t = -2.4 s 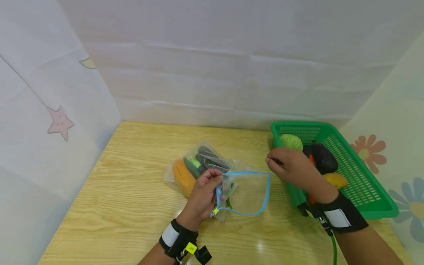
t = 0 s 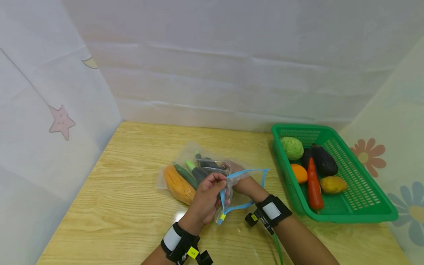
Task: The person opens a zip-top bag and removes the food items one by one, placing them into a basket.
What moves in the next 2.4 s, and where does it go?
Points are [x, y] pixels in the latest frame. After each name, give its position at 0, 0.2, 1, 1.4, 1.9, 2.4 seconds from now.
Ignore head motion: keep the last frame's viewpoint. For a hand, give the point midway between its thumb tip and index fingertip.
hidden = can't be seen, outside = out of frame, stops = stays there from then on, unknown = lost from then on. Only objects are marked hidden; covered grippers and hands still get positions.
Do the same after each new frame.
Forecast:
long dark eggplant: [219, 166] [223, 172] [251, 203] [276, 191] [316, 158] [312, 153]
right hand: [226, 173] [228, 180] [253, 204] [283, 196] [322, 157] [319, 156]

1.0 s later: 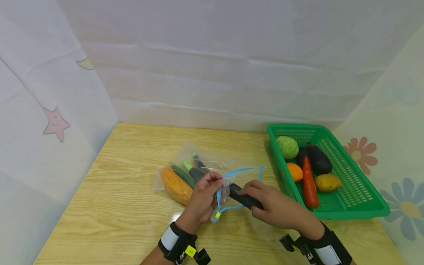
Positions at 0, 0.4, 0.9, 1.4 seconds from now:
long dark eggplant: [248, 201] [272, 189] [311, 157] [307, 152]
right hand: [250, 202] [279, 194] [317, 156] [313, 154]

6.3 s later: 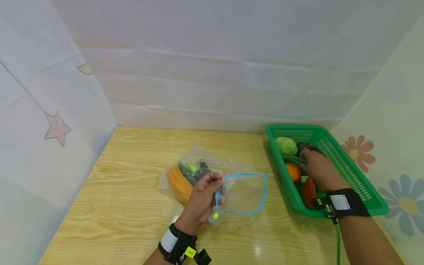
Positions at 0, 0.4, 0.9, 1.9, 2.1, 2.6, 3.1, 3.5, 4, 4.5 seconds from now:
slender dark eggplant: [205, 167] [205, 167] [205, 167] [205, 167] [204, 164] [221, 182] [231, 185] [252, 182] [292, 168] [326, 156]
left hand: [226, 181] [227, 179] [226, 178] [221, 176] [219, 175] [211, 172] [214, 173] stops
right hand: [306, 162] [303, 163] [274, 168] [216, 193] [216, 189] [226, 190] [234, 189] [263, 193] [303, 176] [330, 159]

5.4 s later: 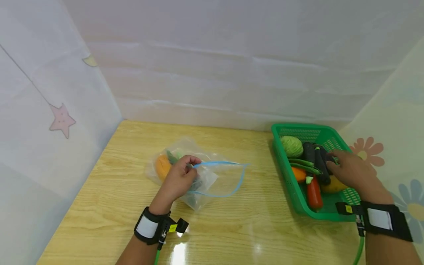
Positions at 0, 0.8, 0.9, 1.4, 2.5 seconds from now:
clear zip-top bag with blue seal: [195, 172] [192, 168] [190, 167] stops
dark eggplant with bright green stem: [193, 165] [193, 165] [180, 158] [180, 156] [225, 176]
left hand: [202, 166] [207, 169] [207, 170] [199, 169] [190, 164]
right hand: [328, 160] [205, 185] [204, 187] [204, 187] [239, 181]

